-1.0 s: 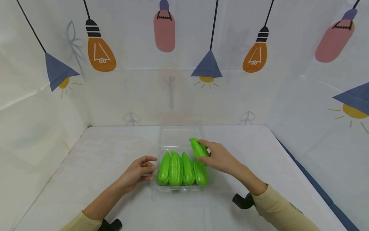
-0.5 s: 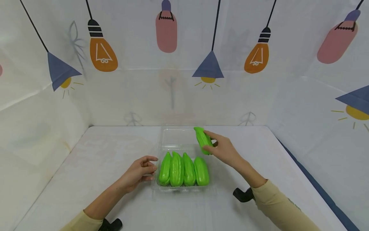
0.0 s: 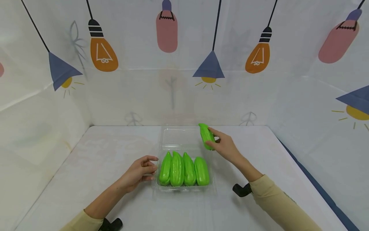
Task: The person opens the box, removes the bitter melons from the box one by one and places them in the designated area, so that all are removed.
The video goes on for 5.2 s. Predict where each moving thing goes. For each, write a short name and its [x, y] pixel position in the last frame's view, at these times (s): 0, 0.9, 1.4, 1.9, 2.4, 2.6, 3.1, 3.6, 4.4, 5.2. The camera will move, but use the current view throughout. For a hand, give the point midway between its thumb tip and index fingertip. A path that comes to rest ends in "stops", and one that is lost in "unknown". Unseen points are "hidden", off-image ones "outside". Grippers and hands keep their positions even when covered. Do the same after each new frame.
right hand: [208, 135] [215, 133] [216, 133] [213, 133] [213, 133] [213, 133] [213, 134] [215, 133] [216, 129] [203, 141]

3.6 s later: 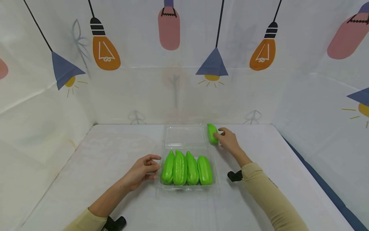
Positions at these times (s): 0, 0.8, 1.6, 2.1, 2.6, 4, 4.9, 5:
green bitter melon: [205, 170] [205, 170] [205, 170] [205, 170] [205, 170] [202, 171] [201, 163] [201, 163]
right hand: [218, 132] [219, 128] [206, 141] [199, 152] [199, 161] [197, 174] [201, 169] [203, 170]

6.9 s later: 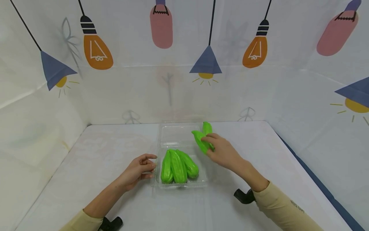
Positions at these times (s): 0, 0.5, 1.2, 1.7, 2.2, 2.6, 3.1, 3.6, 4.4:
green bitter melon: [202, 142] [205, 135] [212, 130] [217, 130] stops
right hand: [206, 146] [210, 138] [218, 132] [222, 131] stops

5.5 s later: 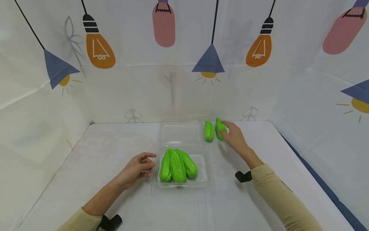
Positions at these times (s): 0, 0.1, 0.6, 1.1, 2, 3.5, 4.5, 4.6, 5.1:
right hand: [223, 126] [221, 126] [210, 127] [197, 132] [177, 152] [169, 162] [168, 154] stops

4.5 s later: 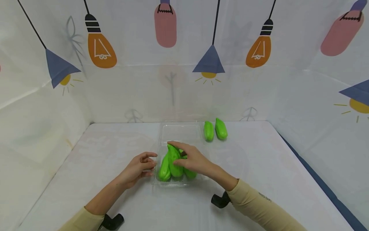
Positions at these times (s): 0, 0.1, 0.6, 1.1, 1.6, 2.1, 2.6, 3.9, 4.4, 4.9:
green bitter melon: [175, 161] [175, 160] [176, 161] [179, 157] [185, 151] [193, 143] [202, 139] [223, 132] [231, 130] [234, 130]
right hand: [169, 154] [169, 153] [171, 154] [174, 149] [182, 143] [191, 135] [202, 130] [225, 125] [234, 122] [237, 123]

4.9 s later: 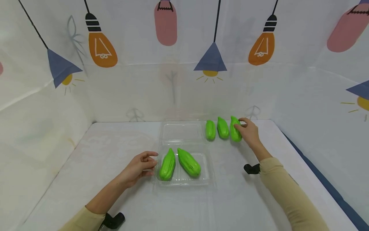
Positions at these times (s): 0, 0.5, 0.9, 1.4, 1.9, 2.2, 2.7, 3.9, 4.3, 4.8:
right hand: [239, 122] [238, 121] [236, 120] [233, 121] [232, 122] [233, 122] [234, 121] [234, 117] [223, 120] [212, 128]

